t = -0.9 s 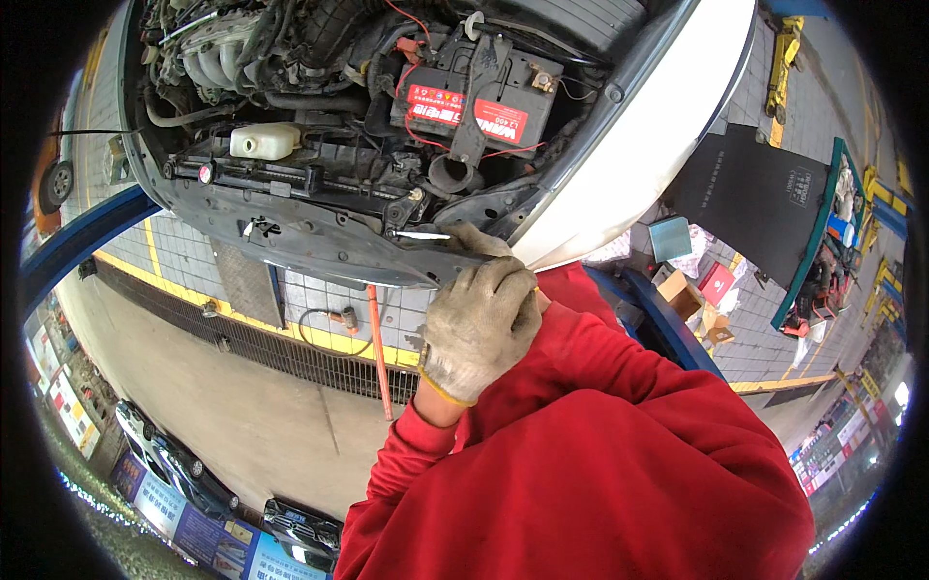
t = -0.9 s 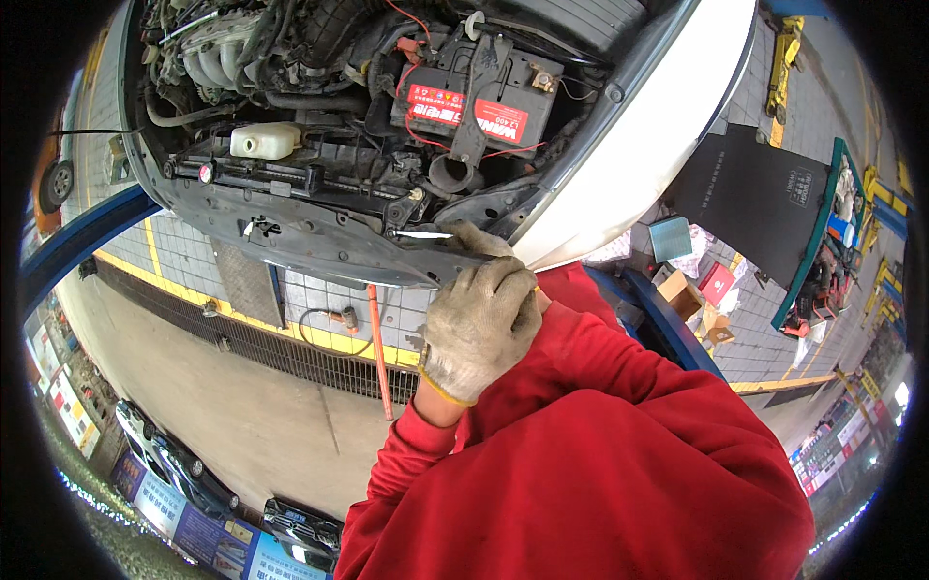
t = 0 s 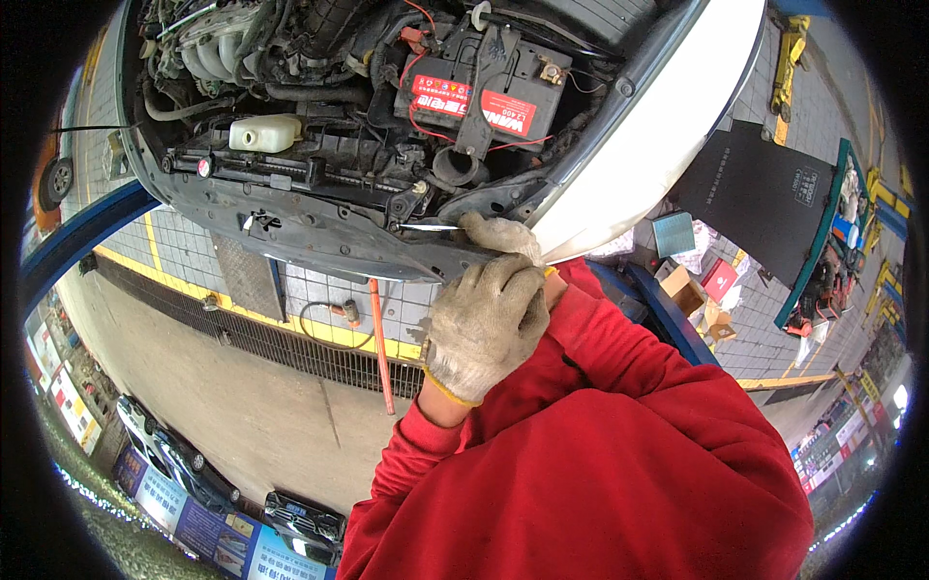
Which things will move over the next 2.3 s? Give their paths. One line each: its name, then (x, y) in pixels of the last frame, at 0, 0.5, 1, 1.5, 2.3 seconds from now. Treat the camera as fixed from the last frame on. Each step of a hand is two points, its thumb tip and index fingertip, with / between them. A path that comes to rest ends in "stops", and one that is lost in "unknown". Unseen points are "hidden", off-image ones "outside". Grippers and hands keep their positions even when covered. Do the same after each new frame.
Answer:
silver metal wrench: (433, 228) (433, 227) (430, 229) (433, 238) (451, 204)
right hand: (471, 222)/(463, 236) (488, 220)/(467, 233) (506, 234)/(472, 232) (493, 260)/(471, 251) (492, 240)/(491, 226)

